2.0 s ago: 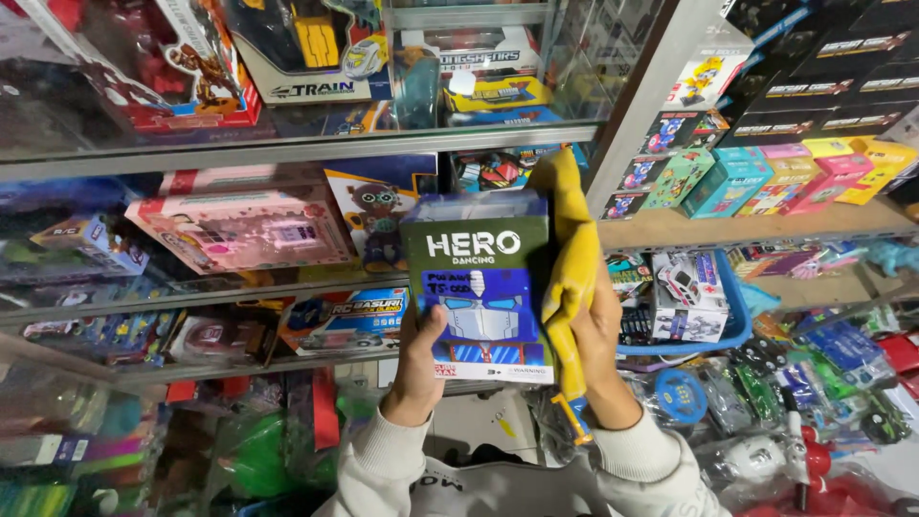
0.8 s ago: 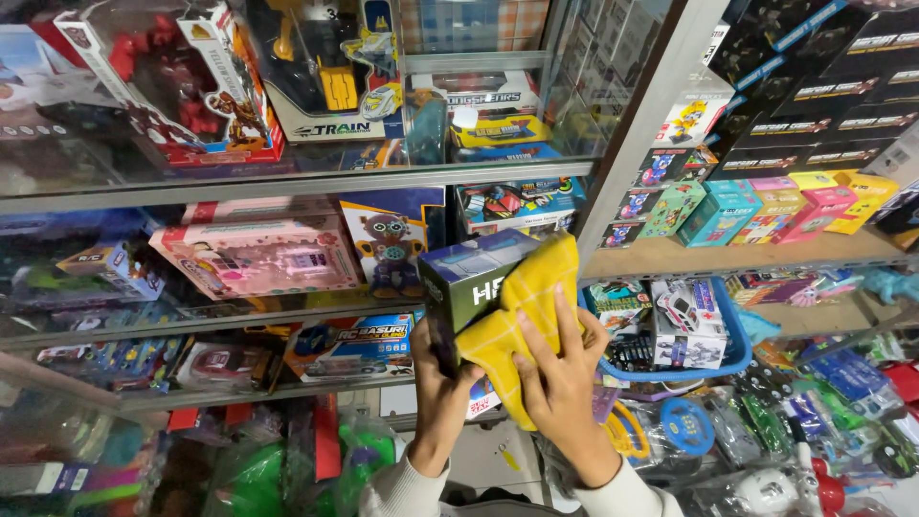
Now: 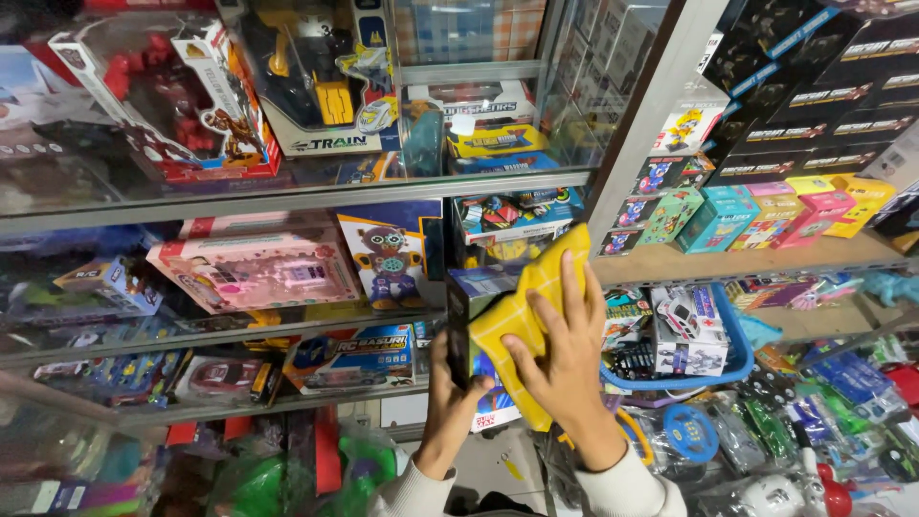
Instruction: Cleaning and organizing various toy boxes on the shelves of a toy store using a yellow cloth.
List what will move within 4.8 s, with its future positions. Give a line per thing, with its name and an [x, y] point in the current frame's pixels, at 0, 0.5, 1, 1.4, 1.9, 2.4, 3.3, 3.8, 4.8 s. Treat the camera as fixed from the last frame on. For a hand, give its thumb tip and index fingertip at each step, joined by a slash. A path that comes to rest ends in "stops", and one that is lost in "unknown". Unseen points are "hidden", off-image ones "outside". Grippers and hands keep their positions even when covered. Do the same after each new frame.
green Hero Dancing robot toy box: [503, 342] [508, 346] [508, 342] [503, 336] [498, 338] [492, 336] [479, 325] [495, 337] [488, 364]
yellow checked cloth: [531, 319] [532, 318] [527, 312] [541, 318] [528, 330] [538, 334] [513, 341] [574, 321] [546, 369]
left hand: [492, 377]/[456, 327] [492, 376]/[459, 332] [489, 369]/[462, 328] [494, 369]/[459, 319] [490, 377]/[460, 326] [482, 382]/[450, 322] [473, 379]/[444, 322] [455, 374]/[456, 327] [483, 389]/[453, 331]
right hand: [504, 338]/[528, 296] [523, 329]/[530, 285] [519, 334]/[515, 296] [537, 334]/[539, 299] [523, 345]/[519, 313] [531, 349]/[532, 318] [518, 360]/[514, 326] [578, 320]/[565, 301] [547, 357]/[540, 319]

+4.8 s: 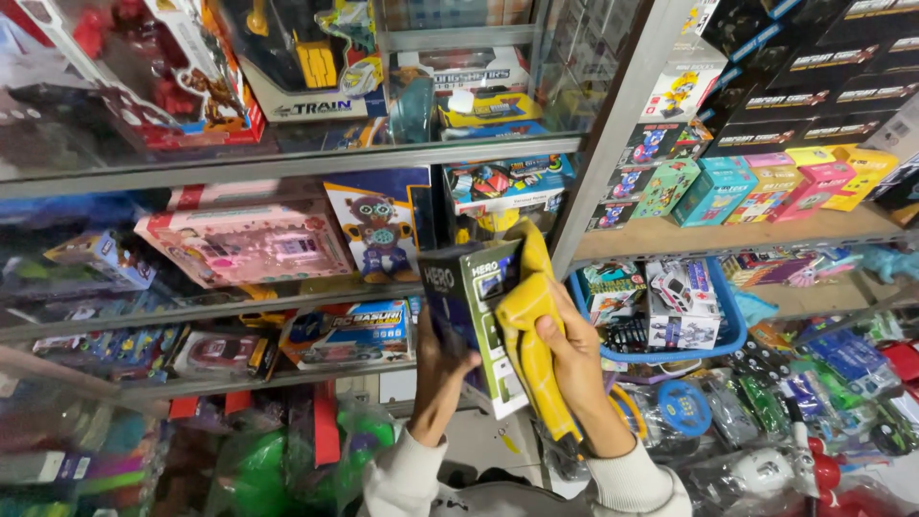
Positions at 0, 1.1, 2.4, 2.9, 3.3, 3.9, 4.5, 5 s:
green Hero Dancing robot toy box: [481, 323] [479, 346] [493, 316] [479, 309] [487, 317] [486, 323] [488, 320] [472, 302]
yellow checked cloth: [538, 327] [532, 270] [544, 286] [554, 315] [565, 288] [561, 291] [567, 288] [547, 284]
left hand: [475, 346]/[447, 293] [443, 353]/[473, 320] [445, 319]/[466, 324] [434, 322]/[452, 285] [433, 326]/[466, 299] [427, 335]/[464, 305] [427, 333]/[466, 308] [437, 334]/[435, 292]
right hand: [540, 315]/[533, 279] [534, 278]/[527, 242] [540, 274]/[568, 224] [559, 310]/[550, 267] [560, 272]/[541, 250] [559, 286]/[542, 268] [569, 287]/[547, 272] [539, 292]/[545, 247]

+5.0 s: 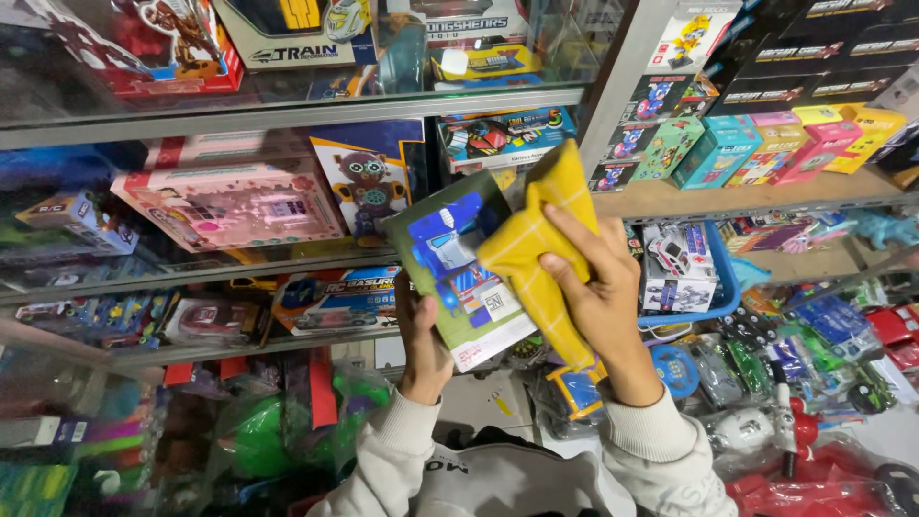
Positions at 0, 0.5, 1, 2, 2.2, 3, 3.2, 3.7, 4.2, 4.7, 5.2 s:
green Hero Dancing robot toy box: [467, 270] [477, 278] [471, 287] [461, 294] [467, 301] [531, 368] [526, 361] [504, 298] [543, 319] [496, 314] [487, 317]
yellow checked cloth: [546, 251] [527, 268] [533, 285] [522, 318] [524, 299] [570, 275] [583, 262] [558, 293] [620, 282] [560, 264] [513, 286]
left hand: [430, 303]/[428, 260] [453, 309]/[425, 269] [459, 320]/[428, 275] [426, 323]/[427, 279] [429, 331]/[438, 278] [468, 379]/[485, 307] [459, 365]/[477, 293] [500, 333]/[461, 256] [502, 374]/[484, 253] [458, 328]/[503, 306] [442, 319]/[487, 291]
right hand: [537, 259]/[544, 212] [527, 271]/[527, 230] [529, 287]/[534, 250] [526, 315]/[537, 267] [528, 299]/[538, 248] [567, 267]/[539, 256] [600, 262]/[573, 228] [555, 302]/[589, 243] [587, 286]/[594, 232] [563, 290]/[568, 206] [480, 344]/[517, 229]

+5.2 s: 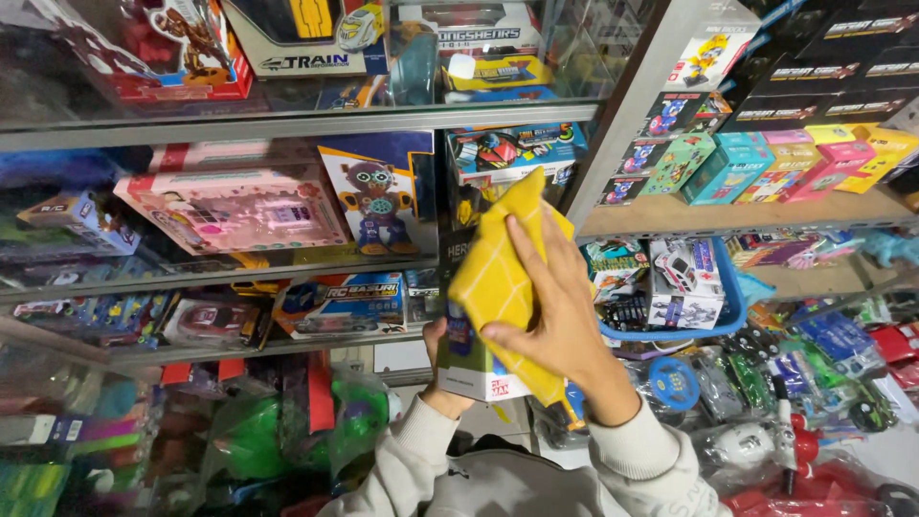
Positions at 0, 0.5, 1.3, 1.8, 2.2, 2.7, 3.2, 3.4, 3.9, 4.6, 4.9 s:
green Hero Dancing robot toy box: [485, 313] [489, 315] [475, 279] [486, 310] [471, 303] [503, 276] [502, 276] [492, 297] [483, 299] [521, 358] [527, 371]
yellow checked cloth: [511, 280] [537, 276] [550, 302] [562, 283] [555, 331] [595, 329] [595, 334] [624, 287] [604, 305] [573, 316] [582, 323]
left hand: [440, 313]/[486, 287] [437, 317]/[478, 286] [415, 302]/[441, 280] [426, 331]/[460, 308] [428, 339]/[450, 318] [504, 338]/[470, 287] [504, 342]/[470, 289] [488, 353]/[477, 307] [470, 349]/[475, 315] [483, 390]/[480, 321] [496, 413]/[487, 316]
right hand: [478, 336]/[516, 224] [503, 313]/[551, 208] [552, 297]/[540, 228] [558, 282]/[540, 252] [570, 321]/[547, 298] [590, 333]/[567, 296] [558, 336]/[571, 291] [621, 313]/[620, 273] [609, 294]/[652, 264] [538, 264]/[507, 240] [521, 293]/[487, 281]

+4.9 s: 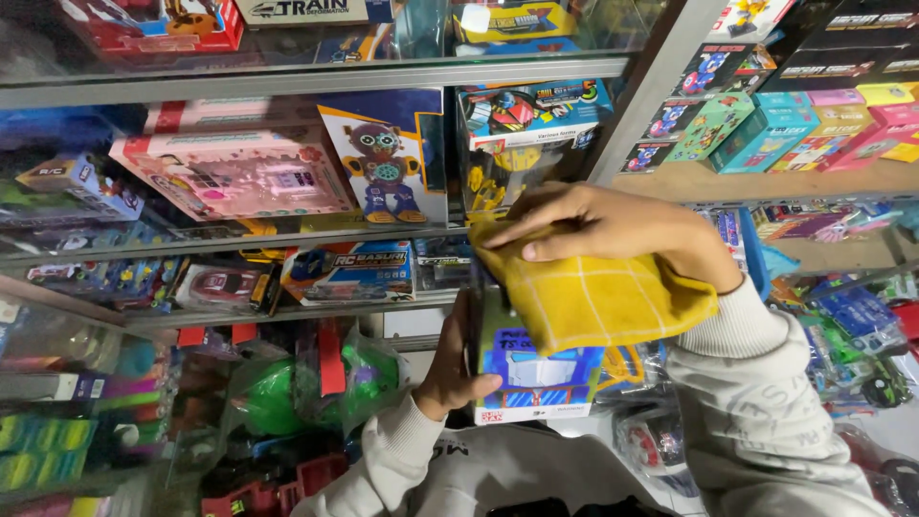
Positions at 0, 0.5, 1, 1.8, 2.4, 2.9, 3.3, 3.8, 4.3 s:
green Hero Dancing robot toy box: [531, 337] [536, 334] [536, 357] [492, 273] [514, 271] [511, 242] [496, 238] [520, 290] [524, 292]
yellow checked cloth: [592, 290] [562, 260] [559, 290] [603, 266] [650, 252] [647, 257] [551, 231] [553, 229] [589, 256]
left hand: [498, 379]/[491, 281] [494, 370]/[496, 295] [501, 384]/[506, 287] [449, 313]/[479, 280] [511, 323]/[501, 277] [513, 301]/[494, 251] [504, 300]/[462, 248] [527, 341]/[494, 295] [491, 332]/[477, 262]
right hand: [528, 257]/[493, 244] [570, 289]/[521, 238] [547, 312]/[505, 254] [590, 274]/[570, 241] [660, 284]/[633, 242] [651, 275]/[677, 240] [544, 264]/[554, 204] [544, 253]/[549, 200] [583, 247]/[591, 181]

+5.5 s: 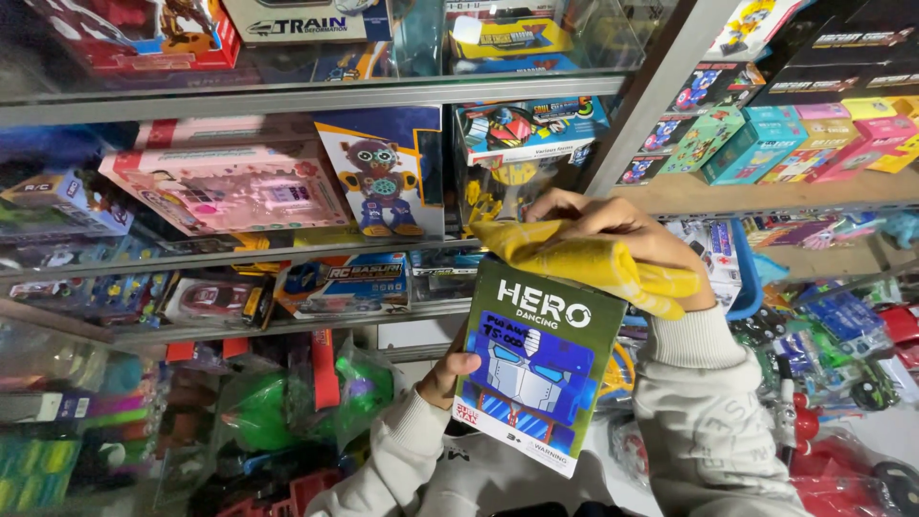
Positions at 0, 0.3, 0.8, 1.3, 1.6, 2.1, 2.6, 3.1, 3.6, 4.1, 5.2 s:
green Hero Dancing robot toy box: [536, 362] [552, 364] [532, 286] [512, 328] [483, 311] [478, 294] [505, 297] [498, 290] [521, 320] [543, 386] [511, 322]
yellow checked cloth: [582, 263] [560, 243] [632, 292] [576, 255] [545, 312] [569, 299] [608, 285] [608, 274] [570, 299] [566, 299] [596, 278]
left hand: [475, 362]/[512, 317] [489, 368]/[517, 300] [481, 297]/[489, 260] [474, 339]/[506, 306] [452, 317]/[486, 292] [455, 331]/[482, 299] [504, 359]/[508, 311] [490, 360]/[493, 305] [499, 356]/[512, 302] [505, 410]/[504, 301] [463, 315]/[488, 300]
right hand: [609, 263]/[573, 257] [556, 253]/[525, 233] [596, 304]/[602, 268] [574, 252]/[571, 204] [541, 316]/[551, 260] [562, 277]/[552, 247] [562, 312]/[542, 291] [571, 287]/[561, 265] [571, 334]/[564, 269] [550, 280]/[536, 267] [605, 285]/[596, 257]

